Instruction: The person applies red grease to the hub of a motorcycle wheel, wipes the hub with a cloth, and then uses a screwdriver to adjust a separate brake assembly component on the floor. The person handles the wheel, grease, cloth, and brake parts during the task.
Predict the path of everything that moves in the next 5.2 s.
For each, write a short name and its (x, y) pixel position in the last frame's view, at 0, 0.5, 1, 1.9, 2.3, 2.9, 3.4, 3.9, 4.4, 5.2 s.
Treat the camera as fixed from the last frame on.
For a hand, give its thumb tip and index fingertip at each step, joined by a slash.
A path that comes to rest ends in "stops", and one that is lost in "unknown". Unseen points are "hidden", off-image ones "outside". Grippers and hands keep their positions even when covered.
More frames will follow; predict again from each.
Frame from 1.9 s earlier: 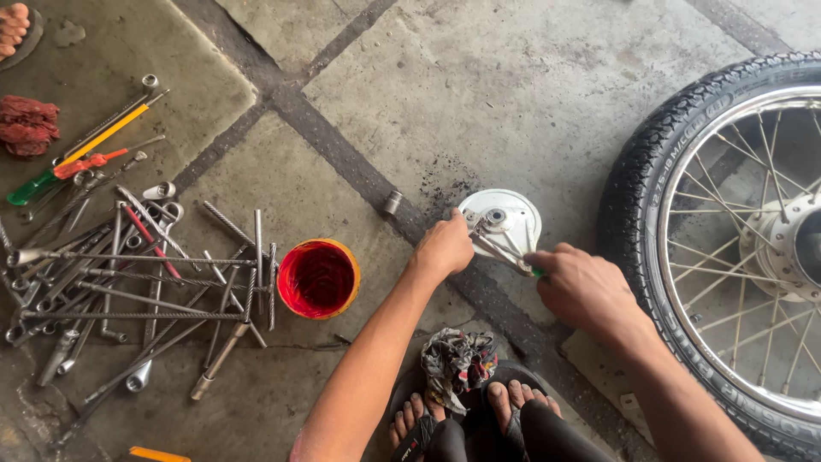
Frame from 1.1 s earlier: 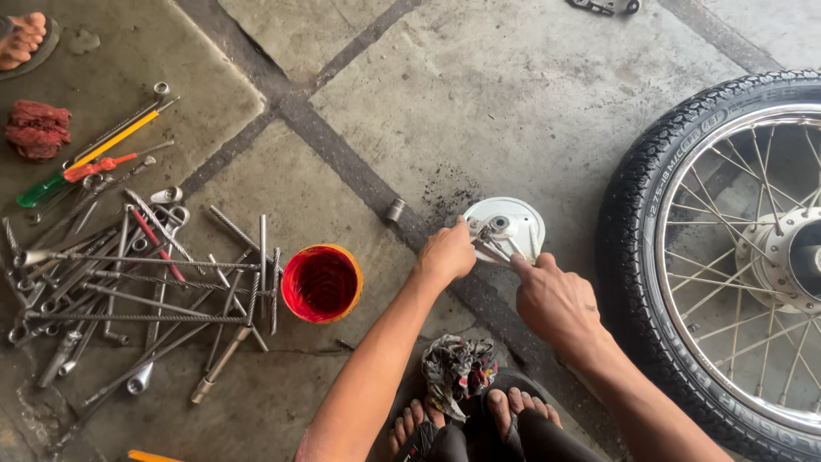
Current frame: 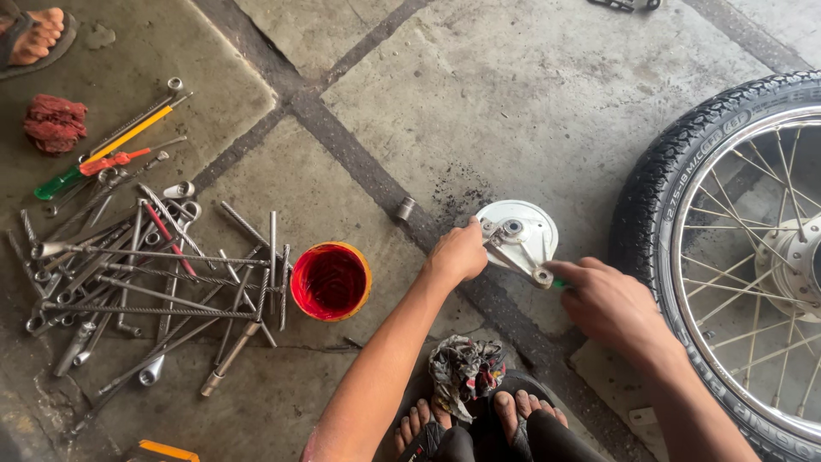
green-handled flat screwdriver: (544, 276) (536, 272) (535, 272) (537, 275) (534, 276) (529, 279) (533, 276) (523, 270) (537, 275) (552, 288)
left hand: (471, 249)/(465, 215) (471, 250)/(465, 215) (472, 248)/(466, 215) (469, 251)/(466, 216) (469, 251)/(466, 216) (470, 254)/(466, 216) (469, 252)/(465, 216) (474, 248)/(469, 200) (491, 258)/(469, 215) (493, 260)/(474, 218)
right hand: (568, 288)/(546, 261) (559, 286)/(543, 266) (557, 289)/(540, 269) (554, 287)/(535, 265) (553, 289)/(537, 266) (541, 295)/(531, 266) (549, 293)/(534, 265) (539, 283)/(526, 261) (550, 295)/(531, 262) (564, 313)/(555, 279)

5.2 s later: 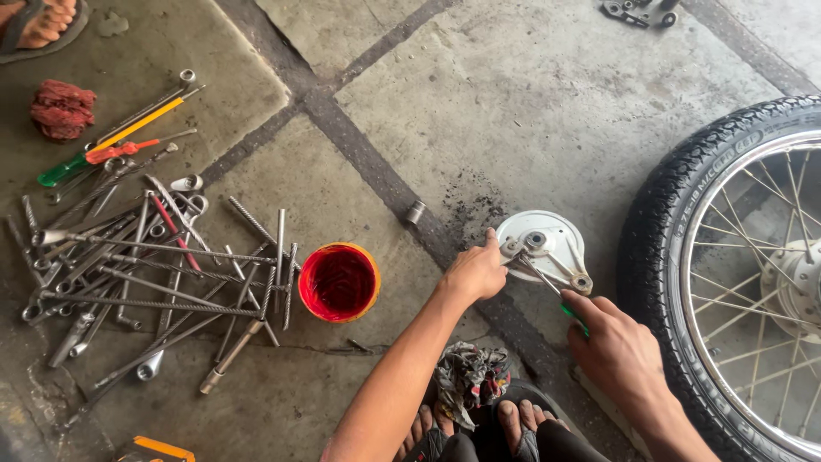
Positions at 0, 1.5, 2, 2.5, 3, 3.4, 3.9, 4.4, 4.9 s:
silver drum brake plate with lever: (540, 246) (539, 224) (546, 244) (533, 258) (542, 250) (555, 252) (551, 254) (548, 270) (529, 249)
green-handled flat screwdriver: (561, 300) (620, 307) (608, 324) (585, 325) (586, 334) (583, 339) (586, 336) (641, 336) (593, 337)
left hand: (501, 269)/(483, 226) (501, 265)/(489, 276) (508, 281)/(499, 284) (510, 309)/(495, 311) (517, 285)/(507, 294) (526, 287)/(510, 295) (526, 286)/(505, 296) (507, 290)/(497, 294) (460, 242)/(458, 243)
right hand: (572, 326)/(564, 291) (629, 347)/(625, 302) (604, 356)/(608, 325) (587, 360)/(590, 337) (583, 357)/(583, 334) (584, 356)/(583, 335) (601, 356)/(609, 344) (634, 370)/(640, 348) (614, 375)/(616, 340)

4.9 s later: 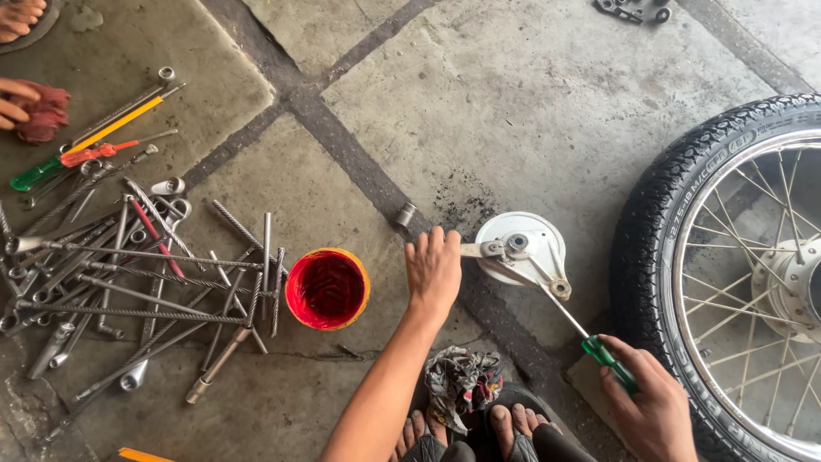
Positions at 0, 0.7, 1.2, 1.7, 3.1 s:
green-handled flat screwdriver: (584, 336) (546, 286) (553, 294) (538, 281) (529, 281)
left hand: (451, 242)/(449, 244) (467, 249)/(459, 234) (465, 246)/(461, 230) stops
right hand: (605, 374)/(607, 339) (570, 307)/(560, 280) (573, 314)/(558, 287) (557, 302)/(544, 276) (556, 310)/(536, 285)

